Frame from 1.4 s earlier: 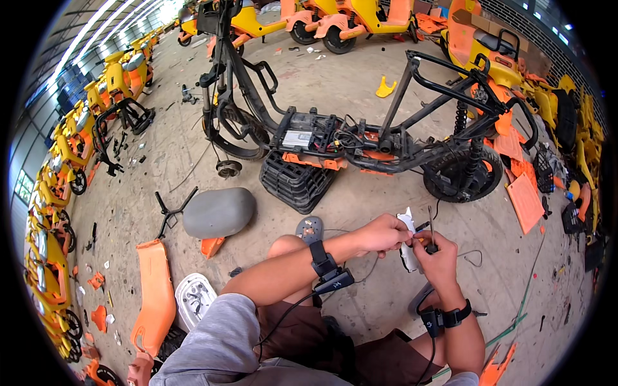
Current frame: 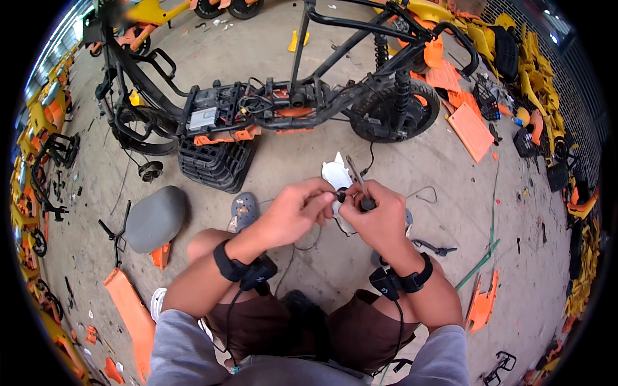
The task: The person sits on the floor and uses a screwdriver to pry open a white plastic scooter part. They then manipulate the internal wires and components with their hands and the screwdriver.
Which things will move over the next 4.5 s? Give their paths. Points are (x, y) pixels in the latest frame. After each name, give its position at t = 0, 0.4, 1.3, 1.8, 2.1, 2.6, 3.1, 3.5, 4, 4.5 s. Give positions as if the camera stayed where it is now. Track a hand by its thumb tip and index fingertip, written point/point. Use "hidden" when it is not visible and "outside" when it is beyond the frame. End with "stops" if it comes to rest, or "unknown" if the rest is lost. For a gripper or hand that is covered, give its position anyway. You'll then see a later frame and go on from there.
white plastic scooter part: (339, 188) (310, 169) (313, 183) (322, 190) (332, 201) (315, 191) (323, 179) (325, 174) (322, 178) (310, 170)
black and red screwdriver: (365, 197) (368, 201) (357, 219) (376, 217) (376, 217) (372, 223) (369, 210) (374, 207) (374, 209) (378, 201)
black wire harness: (331, 201) (310, 183) (293, 202) (293, 195) (303, 202) (294, 187) (306, 195) (308, 200) (316, 198) (293, 218)
left hand: (326, 195)/(332, 199) (307, 187)/(315, 185) (296, 182)/(314, 185) (298, 191)/(299, 173) (303, 198)/(305, 190) (296, 188)/(291, 177) (303, 199)/(299, 185) (310, 207)/(308, 197) (317, 201)/(324, 202) (306, 187)/(311, 188)
right hand: (349, 197)/(354, 191) (358, 200)/(353, 198) (351, 219)/(355, 220) (377, 185)/(346, 192) (362, 191)/(348, 195) (349, 209)/(337, 208) (340, 208)/(338, 196) (345, 206)/(350, 187) (344, 204)/(346, 185) (360, 184)/(351, 176)

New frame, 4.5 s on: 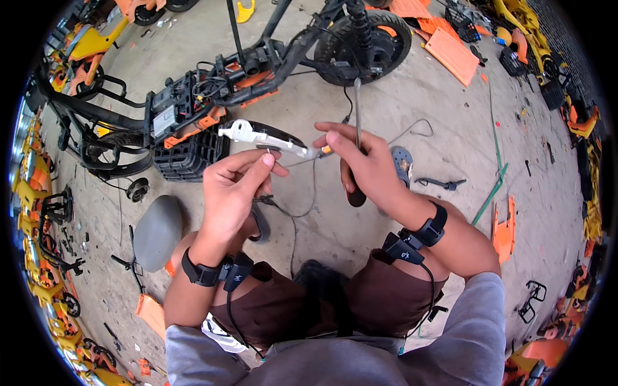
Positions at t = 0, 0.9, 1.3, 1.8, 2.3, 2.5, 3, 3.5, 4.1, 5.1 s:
white plastic scooter part: (268, 138) (276, 139) (281, 141) (285, 131) (290, 127) (287, 130) (300, 135) (288, 152) (273, 152) (285, 139)
black and red screwdriver: (358, 152) (355, 156) (361, 154) (357, 160) (359, 157) (358, 153) (355, 146) (348, 168) (328, 183) (345, 147)
black wire harness: (266, 198) (262, 199) (262, 170) (274, 164) (277, 152) (276, 153) (276, 153) (266, 161) (249, 162) (274, 159)
left hand: (269, 159)/(277, 158) (270, 165)/(273, 149) (275, 166)/(268, 154) (279, 158)/(285, 150) (284, 150)/(290, 146) (284, 149)/(288, 147) (284, 150)/(289, 153) (276, 156)/(278, 156) (260, 153)/(262, 157) (280, 161)/(283, 149)
right hand: (329, 138)/(319, 131) (330, 147)/(318, 140) (333, 152)/(321, 144) (336, 158)/(323, 146) (339, 153)/(329, 140) (336, 153)/(326, 139) (340, 129)/(331, 135) (315, 169)/(303, 149) (308, 190)/(293, 164) (320, 157)/(322, 148)

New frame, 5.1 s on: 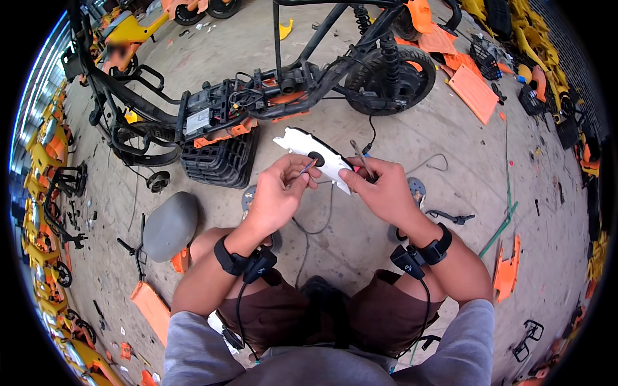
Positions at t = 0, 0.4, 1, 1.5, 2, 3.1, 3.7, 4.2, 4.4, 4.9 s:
white plastic scooter part: (316, 155) (329, 137) (331, 140) (329, 139) (333, 138) (322, 142) (327, 136) (326, 161) (321, 174) (323, 175)
black and red screwdriver: (367, 169) (386, 168) (386, 167) (383, 173) (388, 176) (382, 176) (391, 161) (375, 168) (359, 176) (365, 174)
black wire harness: (303, 172) (309, 165) (309, 167) (311, 175) (320, 172) (307, 160) (312, 163) (312, 173) (295, 212) (294, 211)
left hand: (309, 174)/(312, 164) (309, 171)/(305, 166) (307, 171)/(309, 170) (313, 174)/(318, 173) (319, 174)/(324, 171) (309, 164)/(311, 164) (313, 168)/(317, 165) (312, 170)/(318, 166) (308, 173)/(312, 169) (308, 173)/(311, 168)
right hand: (345, 175)/(347, 168) (356, 164)/(357, 155) (356, 164)/(360, 145) (356, 167)/(357, 151) (360, 168)/(360, 150) (353, 173)/(353, 153) (362, 157)/(361, 141) (355, 170)/(353, 165) (350, 180)/(348, 172) (349, 185)/(353, 174)

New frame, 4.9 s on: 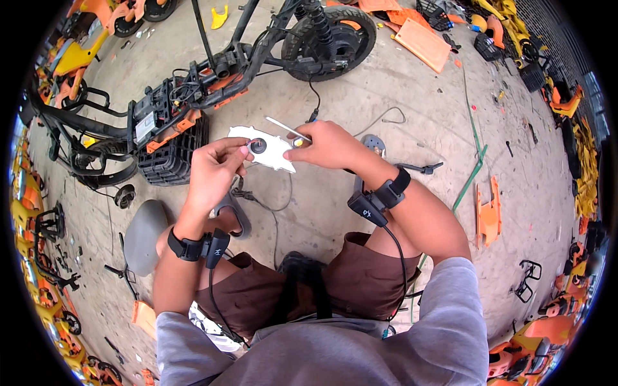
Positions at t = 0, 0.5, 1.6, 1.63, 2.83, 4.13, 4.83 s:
white plastic scooter part: (262, 148) (271, 134) (263, 149) (268, 150) (315, 101) (253, 139) (252, 137)
black and red screwdriver: (305, 138) (335, 121) (313, 140) (310, 141) (337, 132) (285, 162) (301, 133)
black wire harness: (240, 190) (242, 187) (248, 177) (249, 177) (288, 163) (250, 154) (273, 144)
left hand: (245, 149)/(248, 144) (250, 141)/(254, 135) (240, 120)/(263, 126) (243, 120)/(266, 126) (291, 181)/(304, 155) (230, 144)/(237, 115) (255, 151)/(258, 132)
right hand: (289, 152)/(295, 140) (332, 92)/(326, 102) (298, 116)/(287, 125) (294, 117)/(283, 129) (326, 87)/(310, 101) (260, 181)/(262, 169) (277, 124)/(266, 124)

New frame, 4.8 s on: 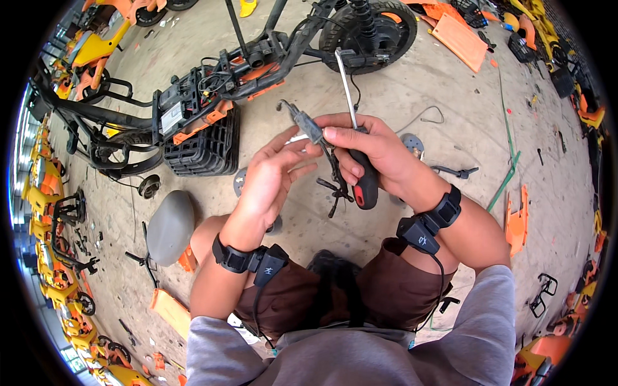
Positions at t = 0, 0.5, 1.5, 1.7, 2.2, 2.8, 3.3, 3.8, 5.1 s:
white plastic scooter part: (295, 138) (334, 135) stops
black and red screwdriver: (355, 140) (373, 132) (379, 125) (376, 127) (369, 126) (371, 123) (366, 126) (357, 144) (354, 138)
black wire harness: (323, 150) (345, 145) (352, 133) (351, 136) (342, 136) (344, 135) (346, 145) (340, 158) (318, 154)
left hand: (300, 153)/(300, 130) (332, 205)/(340, 154) (336, 200)/(340, 172) (339, 204)/(340, 176) (336, 195)/(341, 174) (334, 197)/(336, 179) (333, 202)/(339, 188) (337, 212)/(341, 198) (309, 146)/(306, 142)
right hand: (330, 129)/(314, 125) (352, 104)/(332, 105) (364, 95)/(348, 97) (359, 99)/(345, 103) (353, 95)/(335, 100) (356, 93)/(340, 97) (349, 98)/(338, 106) (335, 119)/(330, 112) (323, 151)/(317, 137)

